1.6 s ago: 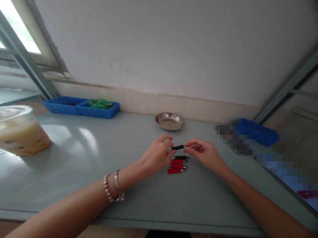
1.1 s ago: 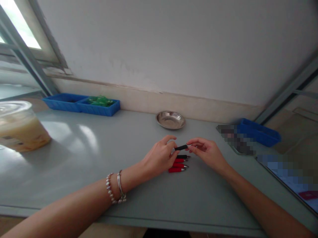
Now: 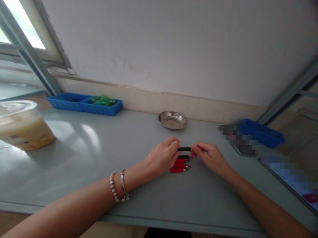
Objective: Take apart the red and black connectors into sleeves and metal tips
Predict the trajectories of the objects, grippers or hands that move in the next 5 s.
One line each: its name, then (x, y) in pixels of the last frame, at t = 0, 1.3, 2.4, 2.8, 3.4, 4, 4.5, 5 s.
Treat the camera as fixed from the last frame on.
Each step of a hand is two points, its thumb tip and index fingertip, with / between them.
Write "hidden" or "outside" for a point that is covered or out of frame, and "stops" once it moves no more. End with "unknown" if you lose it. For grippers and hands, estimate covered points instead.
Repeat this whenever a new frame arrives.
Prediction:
black connector: (184, 149) hidden (179, 146) (178, 148) (178, 151) stops
black connector sleeve: (183, 157) (184, 149) (182, 150) (182, 152) (180, 156) stops
red connector sleeve: (177, 171) (177, 171) (177, 171) (177, 171) (177, 171) (177, 171) (177, 171) (186, 146)
left hand: (179, 152)/(180, 150) (179, 154)/(179, 151) (174, 148)/(174, 146) (173, 147)/(174, 148) (173, 149)/(177, 150) (175, 150)/(175, 152) (180, 149)/(178, 153) (184, 146)/(184, 146)
right hand: (191, 147)/(191, 156) (191, 148)/(191, 151) (191, 150)/(187, 145) (190, 151)/(187, 146) (190, 152)/(186, 149) (184, 172)/(182, 166) (182, 175)/(182, 172) (191, 150)/(190, 148)

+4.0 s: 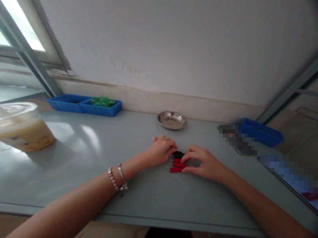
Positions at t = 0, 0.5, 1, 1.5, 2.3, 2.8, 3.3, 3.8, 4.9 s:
red connector sleeve: (176, 170) (177, 170) (185, 146) (185, 144) (186, 144) (185, 144) (184, 145) (180, 141) (175, 145)
left hand: (174, 150)/(174, 151) (179, 149)/(177, 152) (183, 146)/(182, 145) (181, 146)/(180, 144) (180, 144)/(177, 147) (179, 144)/(177, 146) (180, 145)/(177, 146) (177, 141)/(174, 142) (172, 143)/(172, 143)
right hand: (183, 170)/(181, 165) (181, 174)/(181, 171) (190, 149)/(188, 147) (192, 144)/(191, 151) (189, 148)/(190, 149) (189, 149)/(189, 145) (190, 145)/(191, 149) (191, 146)/(192, 145) (194, 146)/(191, 148)

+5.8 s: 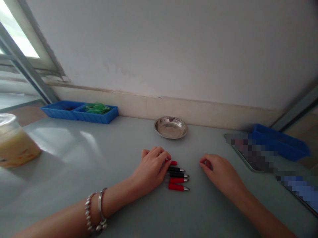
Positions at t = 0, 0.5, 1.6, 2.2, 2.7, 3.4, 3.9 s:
red connector sleeve: (176, 187) (176, 187) (175, 186) (176, 184) (180, 169) stops
silver metal tip: (186, 189) (186, 189) hidden (186, 185) (188, 177) (190, 165) (191, 165)
left hand: (170, 161)/(170, 162) (169, 161)/(171, 163) (171, 164)/(173, 165) (175, 170)/(176, 172) (177, 178)/(176, 175) (174, 173)/(172, 175) (174, 175)/(172, 174)
right hand: (203, 163)/(200, 166) (200, 162)/(196, 161) (184, 192)/(182, 188) (187, 189)/(184, 189) (187, 175)/(186, 173) (187, 178)/(188, 178) (186, 179)/(189, 175)

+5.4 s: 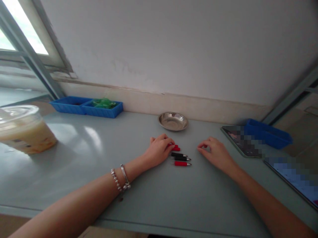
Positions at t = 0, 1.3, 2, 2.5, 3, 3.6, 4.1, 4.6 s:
red connector sleeve: (181, 163) (186, 148) (188, 147) (187, 146) (188, 145) (186, 146) (183, 138) (173, 140)
silver metal tip: (189, 164) hidden hidden (195, 145) (197, 145) (198, 142) (199, 139) (197, 144)
left hand: (174, 145)/(174, 146) (178, 145)/(178, 146) (181, 148)/(179, 147) (181, 147)/(179, 148) (180, 145)/(177, 149) (179, 144)/(176, 150) (174, 135)/(171, 147) (167, 139)/(167, 138)
right hand: (199, 148)/(198, 149) (191, 151)/(191, 150) (195, 145)/(194, 153) (193, 147)/(193, 148) (196, 147)/(194, 146) (194, 148)/(194, 149) (203, 144)/(199, 144) (197, 145)/(196, 144)

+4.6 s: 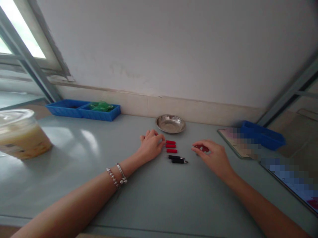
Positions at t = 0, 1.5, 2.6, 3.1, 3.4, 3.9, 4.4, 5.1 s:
black connector sleeve: (178, 161) (178, 161) (178, 161) (178, 161) (179, 161) (179, 161) (179, 161) (181, 154)
silver metal tip: (194, 146) (193, 154) stops
silver metal tip: (186, 162) (186, 162) (186, 162) (186, 162) (186, 162) (186, 161) (185, 162) (189, 153)
left hand: (165, 141)/(165, 141) (170, 145)/(170, 144) (171, 147)/(172, 145) (178, 161)/(177, 159) (180, 166)/(179, 162) (180, 166)/(177, 161) (179, 165)/(176, 161) (181, 157)/(177, 154)
right hand: (193, 148)/(193, 147) (202, 147)/(194, 147) (204, 148)/(197, 148) (203, 148)/(198, 147) (203, 147)/(197, 146) (203, 149)/(198, 149) (201, 146)/(196, 149) (190, 150)/(190, 159)

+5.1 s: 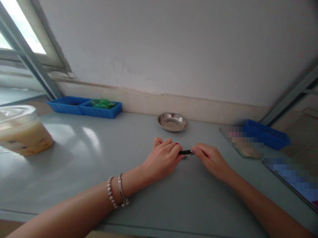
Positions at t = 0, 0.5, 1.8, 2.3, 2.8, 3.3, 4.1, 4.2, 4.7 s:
black connector sleeve: (184, 153) (184, 150) (178, 142) (172, 142) (174, 143) (173, 144) hidden hidden hidden
left hand: (184, 156)/(180, 153) (182, 152)/(180, 150) (175, 142)/(174, 143) (169, 141)/(169, 143) (172, 144)/(172, 144) (177, 149)/(177, 143) (181, 157)/(181, 149) stops
right hand: (193, 149)/(193, 158) (191, 153)/(189, 152) (195, 150)/(193, 148) (196, 154)/(193, 155) (194, 156)/(191, 152) (204, 146)/(196, 145) stops

